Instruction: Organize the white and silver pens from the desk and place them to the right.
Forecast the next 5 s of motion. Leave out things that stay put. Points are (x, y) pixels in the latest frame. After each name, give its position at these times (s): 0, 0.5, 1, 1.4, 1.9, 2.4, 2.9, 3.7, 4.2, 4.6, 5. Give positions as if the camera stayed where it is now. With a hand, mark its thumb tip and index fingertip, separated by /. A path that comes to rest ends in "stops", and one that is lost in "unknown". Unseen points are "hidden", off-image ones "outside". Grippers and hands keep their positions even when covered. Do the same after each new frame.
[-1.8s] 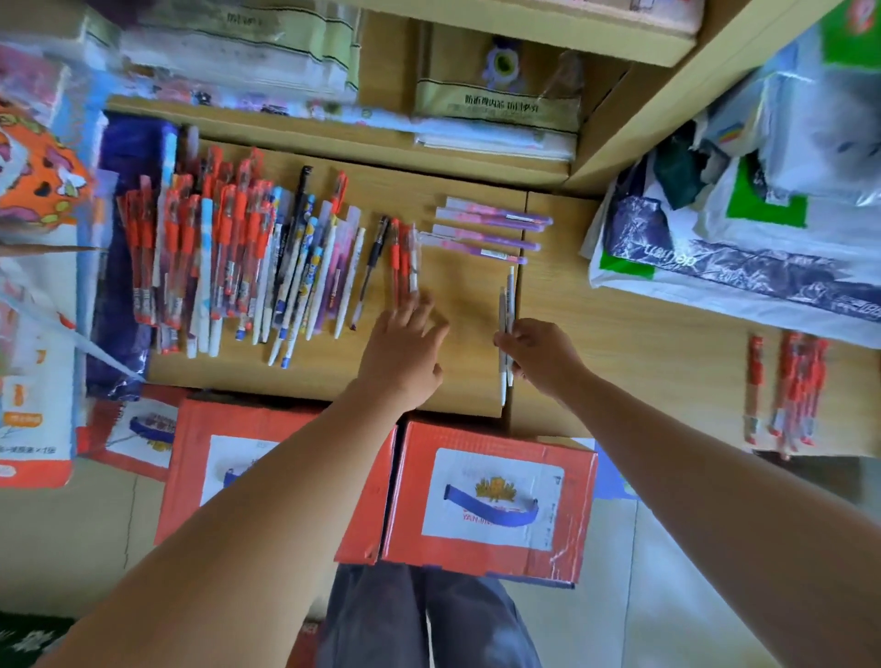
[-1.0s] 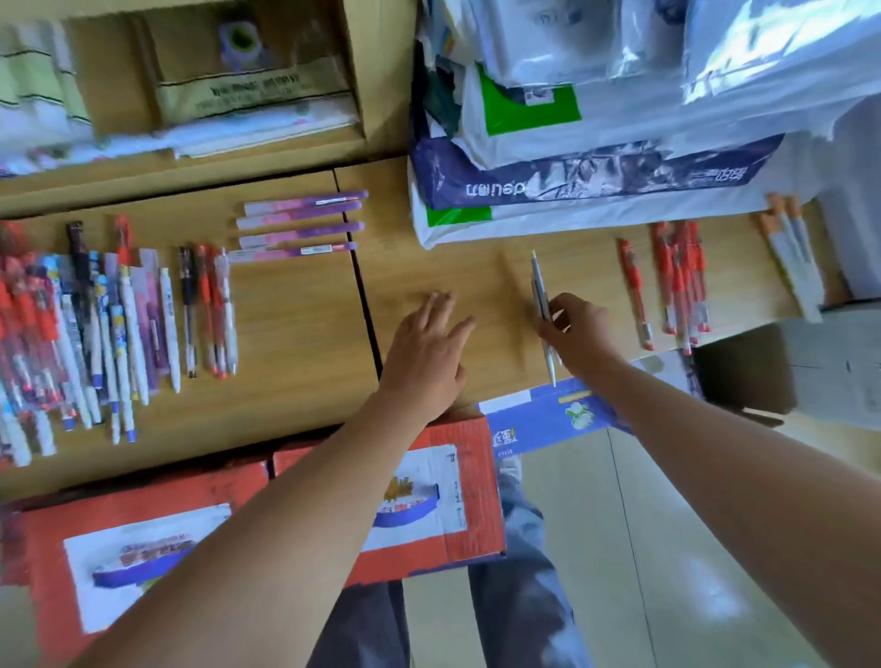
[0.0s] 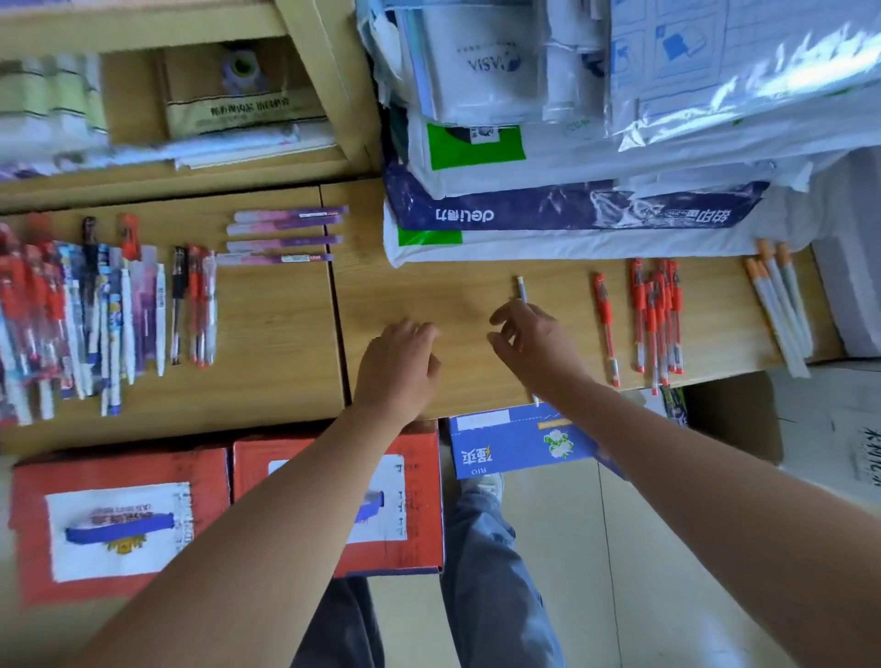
bunch of white pens: hidden hidden hidden hidden hidden hidden hidden (159, 313) (239, 321) (323, 340) (458, 341)
left hand: (429, 352)/(436, 328) (162, 396)/(163, 351) (122, 403)/(128, 369) (95, 388)/(101, 355) (96, 367)/(80, 359) (98, 362)/(93, 367) (142, 358)/(136, 365) (153, 346)/(152, 379) (223, 364)/(220, 380) (310, 398)/(300, 381) (394, 388)/(399, 331)
right hand: (491, 333)/(494, 322) (226, 371)/(228, 334) (194, 325)/(232, 323) (175, 320)/(204, 322) (129, 324)/(149, 326) (168, 323)/(177, 312) (179, 342)/(209, 332) (224, 338)/(224, 336) (223, 329)/(238, 330) (308, 344)/(301, 357) (449, 336)/(460, 348)

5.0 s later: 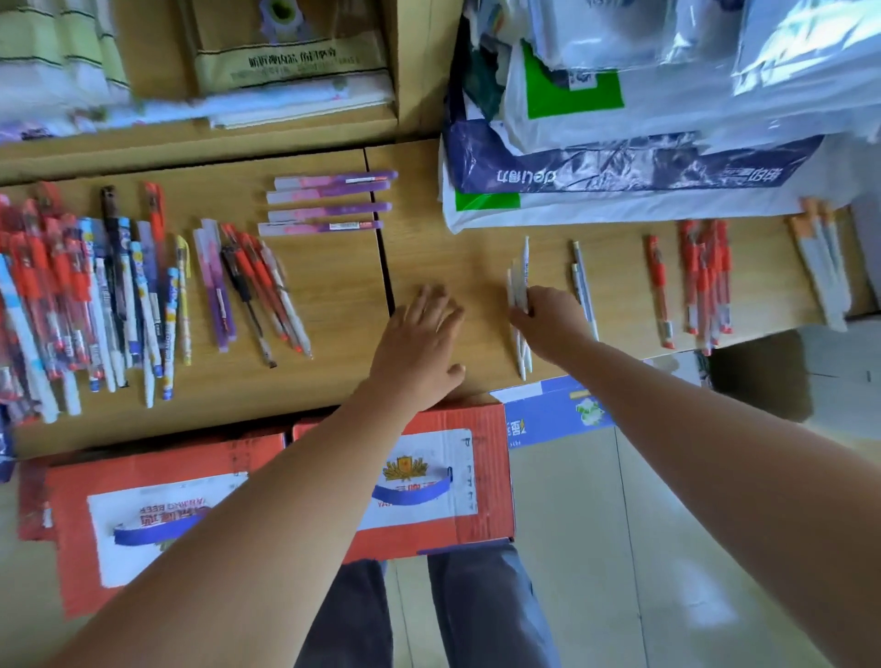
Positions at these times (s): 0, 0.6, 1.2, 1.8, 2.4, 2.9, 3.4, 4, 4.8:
white pen: hidden hidden hidden hidden hidden hidden hidden (157, 382) (170, 370)
left hand: (461, 360)/(460, 302) (496, 345)/(509, 289) (365, 348)/(369, 308) (178, 400)/(177, 352) (126, 381)/(128, 360) (146, 353)/(142, 343) (185, 344)/(137, 368) (162, 371)/(143, 393) (164, 333)/(160, 348)
right hand: (513, 305)/(523, 317) (525, 319)/(544, 311) (407, 324)/(411, 298) (264, 341)/(252, 304) (190, 333)/(174, 307) (199, 317)/(199, 267) (199, 307)/(227, 295) (214, 319)/(227, 314) (187, 304)/(208, 324)

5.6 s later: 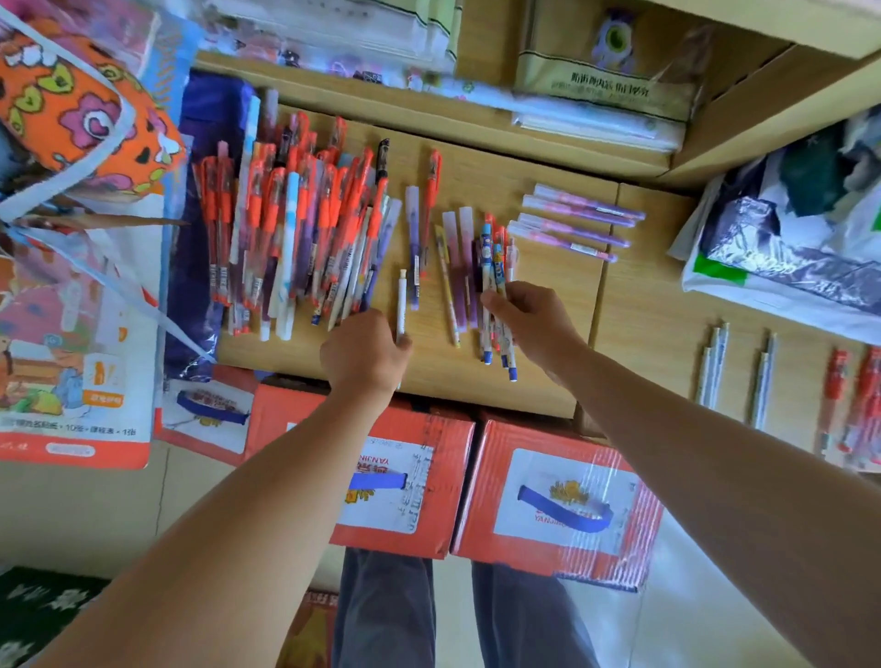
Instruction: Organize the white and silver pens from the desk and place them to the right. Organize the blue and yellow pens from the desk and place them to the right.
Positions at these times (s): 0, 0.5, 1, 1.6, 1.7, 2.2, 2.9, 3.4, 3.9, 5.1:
bunch of blue and yellow pens: (496, 299) (649, 363) (651, 364) (657, 367) (653, 365) (661, 368) stops
white pen: (401, 324) (549, 319) (608, 359) (744, 386) (733, 384) stops
yellow patterned pen: (447, 285) (447, 285) (447, 285) (447, 285) (447, 285) (447, 285) (447, 285) (442, 283) (451, 273) (568, 329)
white pen: hidden hidden hidden hidden hidden hidden hidden (355, 260) (358, 253) (503, 296)
left hand: (403, 329)/(385, 348) (545, 333)/(536, 338) (608, 365)/(599, 370) (681, 375)/(671, 324) (679, 377)/(665, 314) (676, 366)/(672, 318) (405, 355)/(404, 301) (376, 347)/(387, 324) (358, 319)/(347, 285) (500, 323)/(493, 334)
right hand: (485, 293)/(494, 320) (640, 353)/(661, 380) (657, 359)/(672, 350) (736, 369)/(744, 378) (727, 370)/(735, 373) (726, 363)/(741, 355) (476, 346)/(473, 295) (434, 313)/(455, 307) (460, 315)/(462, 306) (571, 367)/(576, 360)

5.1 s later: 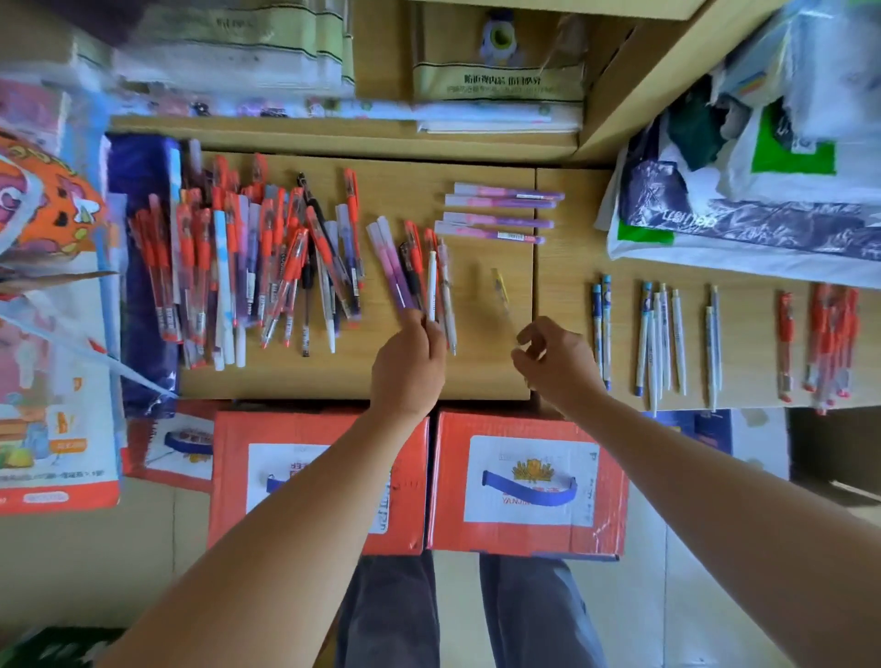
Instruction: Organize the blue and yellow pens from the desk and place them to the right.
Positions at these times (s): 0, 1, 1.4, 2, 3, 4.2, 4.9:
bunch of white pens: (659, 344) (659, 344) (659, 344) (659, 344) (668, 333) stops
bunch of blue and yellow pens: (602, 333) (602, 333) (602, 333) (602, 333) (618, 323) stops
yellow patterned pen: (507, 314) (467, 309) stops
white pen: (432, 292) (637, 349) (623, 342) (691, 343) (687, 328) stops
left hand: (432, 318)/(431, 329) (565, 361)/(573, 326) (571, 362)/(581, 325) (607, 352)/(614, 300) (614, 359)/(627, 336) (384, 364)/(398, 324) (325, 327)/(320, 348)
right hand: (516, 349)/(518, 341) (625, 335)/(642, 345) (621, 326)/(628, 324) (697, 331)/(697, 331) (657, 342)/(688, 322) (461, 308)/(463, 297) (344, 281)/(352, 279)

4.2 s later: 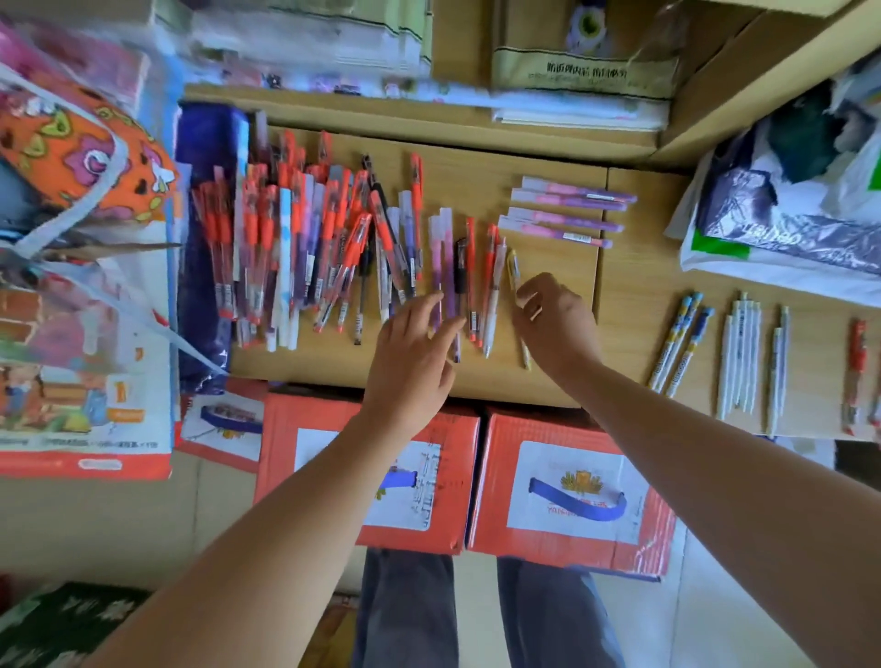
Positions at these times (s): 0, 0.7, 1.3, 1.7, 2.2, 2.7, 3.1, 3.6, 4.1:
silver-white pen: hidden hidden (438, 270) (462, 287) (455, 293) (556, 326) (718, 369) (789, 368) (793, 364)
white pen: hidden hidden hidden (379, 263) (366, 254) (528, 345) (629, 363) (682, 355) (712, 355)
left hand: (436, 359)/(453, 319) (377, 316)/(370, 337) (369, 297)/(370, 284) (385, 300)/(364, 318) (352, 295)/(360, 328) (534, 349)/(528, 357) (636, 371)/(621, 382) (685, 369)/(677, 376) (721, 369)/(707, 372)
right hand: (518, 308)/(520, 296) (401, 270)/(409, 269) (430, 262)/(440, 280) (454, 275)/(462, 288) (441, 279)/(450, 299) (553, 317)/(546, 330) (712, 362)/(715, 382) (780, 364)/(792, 356) (796, 351)/(797, 348)

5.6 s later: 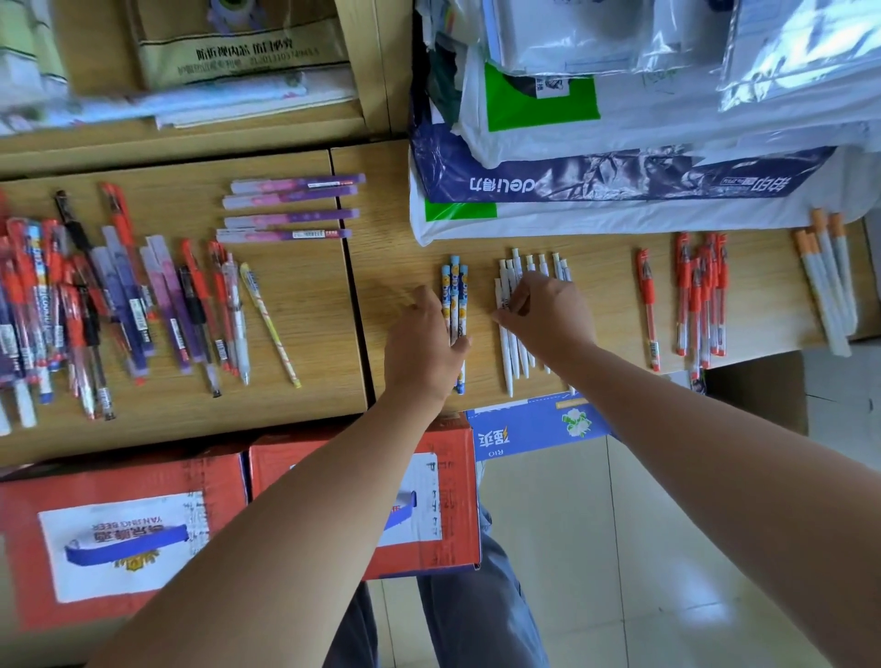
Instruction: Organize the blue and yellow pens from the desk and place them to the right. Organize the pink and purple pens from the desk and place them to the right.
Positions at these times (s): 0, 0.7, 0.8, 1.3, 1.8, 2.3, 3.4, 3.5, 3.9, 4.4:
pair of pink and purple pens: (171, 302) (171, 302) (171, 302) (171, 302) (177, 305) (167, 313) (150, 287) (156, 286) (116, 290) (86, 289)
pink and purple pen: (3, 331) (3, 331) (3, 331) (3, 331) (3, 331) (3, 331) (3, 331) (3, 331) outside (24, 291)
left hand: (466, 330)/(436, 307) (252, 364)/(252, 354) (214, 386)/(211, 345) (103, 404)/(99, 353) (121, 387)/(112, 328) (86, 377)/(103, 351) (29, 363)/(5, 331) (16, 359)/outside (18, 351)/(1, 341) (28, 345)/(36, 352)
right hand: (497, 310)/(514, 309) (302, 340)/(315, 329) (282, 348)/(296, 330) (182, 329)/(185, 289) (168, 331)/(174, 299) (147, 312)/(164, 343) (127, 294)/(145, 305) (132, 295)/(149, 303) (87, 301)/(118, 308) (48, 303)/(66, 307)

